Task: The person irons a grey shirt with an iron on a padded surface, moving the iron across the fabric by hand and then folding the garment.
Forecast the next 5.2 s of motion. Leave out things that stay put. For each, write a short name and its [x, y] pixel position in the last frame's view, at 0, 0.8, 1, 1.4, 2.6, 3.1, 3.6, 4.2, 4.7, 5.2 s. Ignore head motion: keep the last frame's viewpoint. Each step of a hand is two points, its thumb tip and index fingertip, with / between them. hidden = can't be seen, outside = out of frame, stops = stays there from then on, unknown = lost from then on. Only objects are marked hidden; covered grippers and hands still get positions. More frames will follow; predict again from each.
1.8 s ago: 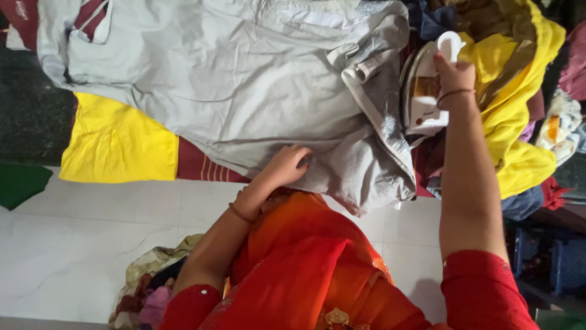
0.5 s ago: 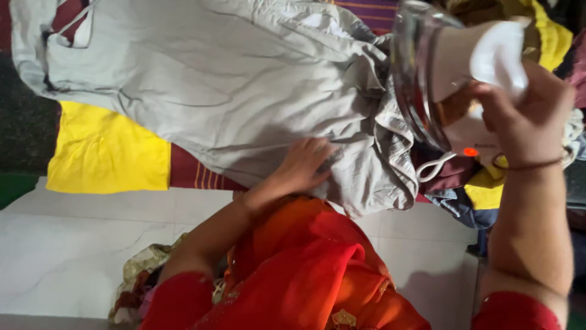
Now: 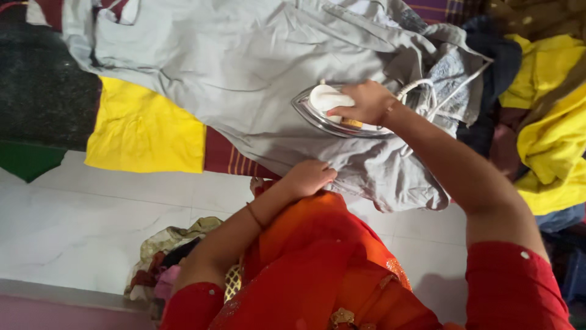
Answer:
white electric iron: [341, 112] [378, 53] stops
light grey garment: [266, 84] [286, 50] [291, 34] [307, 18] [269, 34] [293, 40] [301, 32] [281, 38] [294, 11] [266, 30]
dark blue garment: [494, 69] [494, 69] [494, 69] [494, 69] [533, 53] [523, 53] stops
white power cord: [430, 95] [434, 75] [454, 29] [462, 29] [436, 6] hidden hidden [435, 28] outside outside
left hand: [330, 186]/[331, 179] [371, 52]/[379, 48] [394, 42]/[423, 37] [440, 26]/outside outside unknown
right hand: [330, 115]/[343, 98] [456, 53]/[469, 49] [453, 43]/[460, 29] [443, 55]/[467, 31] [446, 26]/[445, 25] [423, 103]/[446, 73] [472, 69]/[472, 66] [444, 20]/[447, 17] [455, 8]/outside unknown

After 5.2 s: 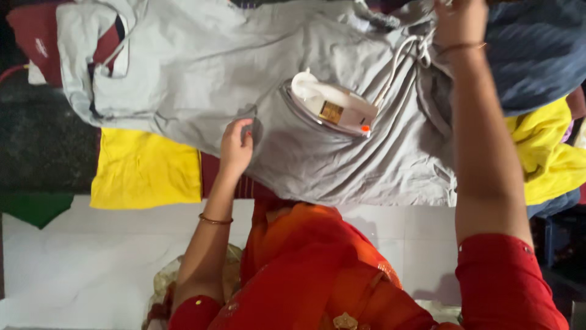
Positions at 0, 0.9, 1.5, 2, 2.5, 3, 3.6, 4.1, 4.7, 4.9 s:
white electric iron: [331, 104] [341, 59] [338, 123] [325, 51] [320, 124] [316, 53] [328, 116] [327, 54] [335, 87] [331, 72]
light grey garment: [252, 92] [252, 92] [252, 92] [252, 92] [252, 92] [252, 92] [252, 92] [252, 92] [252, 92] [275, 75]
white power cord: [410, 27] [350, 52] stops
left hand: [250, 131]/[250, 120] [265, 134]/[251, 115] [265, 143]/[249, 122] [263, 136]/[247, 115] [254, 149]/[236, 128] [255, 147]/[238, 124] [259, 116]/[249, 92] [253, 112]/[245, 89] [264, 16]/[263, 12] [266, 1]/[266, 1]

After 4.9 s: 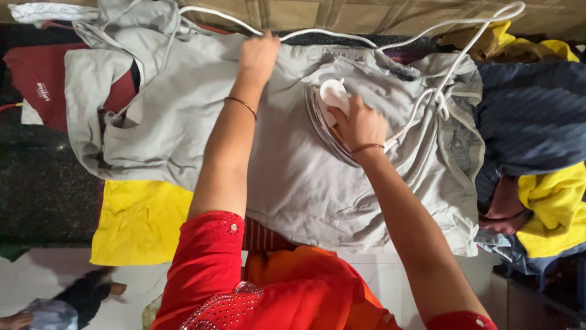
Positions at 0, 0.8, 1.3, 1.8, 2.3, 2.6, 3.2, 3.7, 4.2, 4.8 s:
white electric iron: [337, 120] [320, 156] [312, 85] [318, 177] [349, 127] [360, 95] [325, 190] [303, 144] [314, 208] [319, 196]
left hand: [270, 43]/[270, 42] [238, 136]/[221, 115] [244, 137]/[229, 114] [243, 134]/[232, 113] [244, 135]/[234, 113] [243, 136]/[233, 112] [238, 135]/[229, 114] [239, 135]/[230, 115] [250, 141]/[249, 121] [269, 146]/[269, 144]
right hand: [329, 108]/[351, 108] [314, 158]/[331, 142] [304, 70]/[327, 69] [312, 176]/[328, 162] [338, 120]/[361, 115] [354, 76]/[378, 77] [319, 199]/[330, 185] [295, 137]/[315, 133] [310, 221]/[321, 205] [311, 200]/[329, 189]

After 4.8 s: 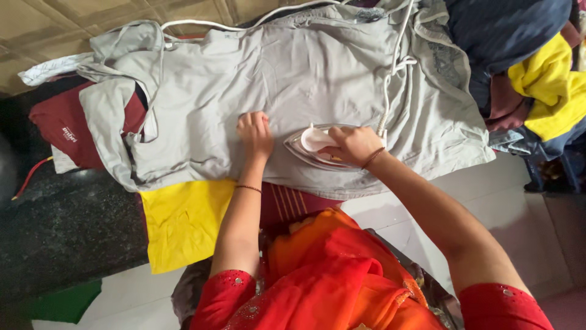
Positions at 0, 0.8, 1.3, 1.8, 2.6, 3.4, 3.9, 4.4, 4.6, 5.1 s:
white electric iron: [328, 147] [362, 126] [352, 153] [332, 143] [299, 95] [294, 111] [355, 118] [352, 68] [363, 96] [372, 114]
left hand: [267, 120]/[267, 118] [266, 119]/[261, 119] [267, 120]/[254, 101] [256, 135]/[248, 114] [253, 131]/[244, 111] [250, 131]/[240, 111] [249, 131]/[239, 111] [246, 127]/[238, 106] [246, 128]/[237, 108] [252, 158]/[222, 164]
right hand: [322, 153]/[336, 137] [357, 127]/[370, 117] [352, 160]/[363, 144] [327, 150]/[339, 138] [288, 85]/[309, 76] [286, 105]/[306, 97] [345, 108]/[366, 102] [345, 56]/[365, 51] [355, 86]/[373, 78] [359, 109]/[379, 101]

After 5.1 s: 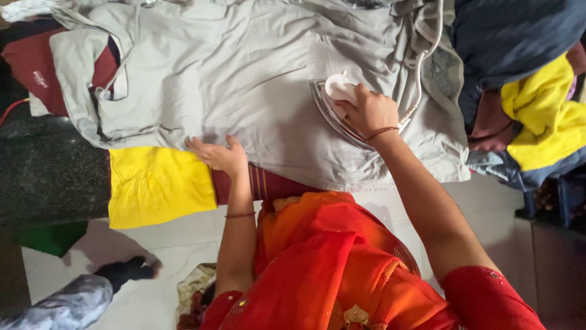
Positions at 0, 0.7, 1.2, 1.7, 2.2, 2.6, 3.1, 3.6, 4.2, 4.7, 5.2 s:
white electric iron: [348, 110] [390, 122] [402, 131] [418, 88] [383, 124] [384, 129] [394, 124] [437, 115] stops
light grey garment: [261, 90] [218, 88] [208, 97] [212, 94] [216, 101] [223, 92] stops
white power cord: [427, 53] [427, 53] [427, 53] [427, 53] [427, 53] [452, 127] [526, 92] [511, 95] [501, 90] [527, 92] [534, 86]
left hand: [226, 136]/[193, 138] [20, 77]/[23, 71] [287, 136]/[276, 115] [330, 157]/[319, 130] [331, 156]/[326, 132] [383, 123]/[385, 120] [404, 110]/[399, 117] [412, 118]/[416, 119] [438, 31]/[432, 33] unknown
right hand: [335, 103]/[358, 98] [380, 107]/[398, 99] [398, 115]/[422, 117] [415, 69]/[438, 74] [380, 113]/[395, 103] [470, 118]/[450, 115] [538, 95]/[541, 83] [540, 111]/[561, 89] [479, 110]/[506, 107] [509, 113]/[505, 118] [507, 102]/[521, 106]

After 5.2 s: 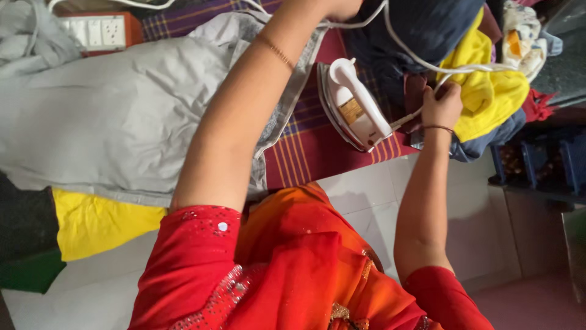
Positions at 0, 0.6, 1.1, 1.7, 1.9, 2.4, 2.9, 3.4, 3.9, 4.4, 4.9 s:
white electric iron: [353, 105] [361, 94] [399, 67] stops
light grey garment: [133, 114] [141, 119] [137, 139] [173, 141] [174, 136] [172, 154] [168, 174] [147, 196] [148, 188] [107, 180] [52, 89]
white power cord: [444, 71] [384, 1] stops
left hand: [348, 6]/[345, 10] [255, 158]/[220, 140] [261, 206]/[245, 187] [251, 232]/[244, 228] [246, 217]/[240, 214] [168, 276]/[163, 274] [129, 317]/[119, 314] outside [99, 326]/[100, 318] [13, 324]/[22, 317] outside
right hand: [431, 86]/[444, 88] [358, 77]/[371, 50] [313, 84]/[296, 64] [300, 38]/[304, 33] [295, 24]/[306, 28] [313, 48]/[314, 40] [303, 124]/[303, 115] [290, 148]/[282, 133] [291, 180]/[274, 166] [298, 98]/[292, 93] outside

